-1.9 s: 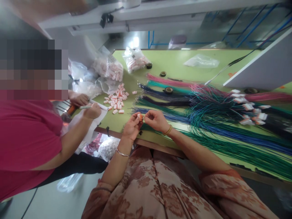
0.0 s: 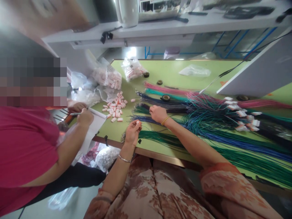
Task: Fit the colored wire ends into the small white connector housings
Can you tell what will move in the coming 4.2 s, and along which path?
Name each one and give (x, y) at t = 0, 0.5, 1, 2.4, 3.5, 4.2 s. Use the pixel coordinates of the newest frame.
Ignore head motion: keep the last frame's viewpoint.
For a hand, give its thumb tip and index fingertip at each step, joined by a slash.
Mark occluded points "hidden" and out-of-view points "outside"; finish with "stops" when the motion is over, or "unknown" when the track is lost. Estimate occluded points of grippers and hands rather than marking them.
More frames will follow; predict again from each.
thin black wire: hidden hidden (149, 110) (146, 122) (146, 125) (146, 125)
right hand: (150, 112)/(151, 112) (151, 112)/(151, 112) (150, 110)/(150, 111) (147, 123)/(148, 126) (148, 127)/(149, 128) (147, 127)/(148, 129)

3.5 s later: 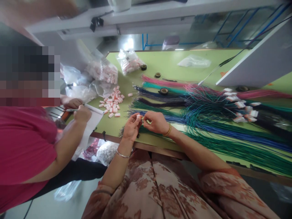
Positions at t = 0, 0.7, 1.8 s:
right hand: (145, 122)/(146, 123) (144, 121)/(146, 123) (152, 103)/(151, 103)

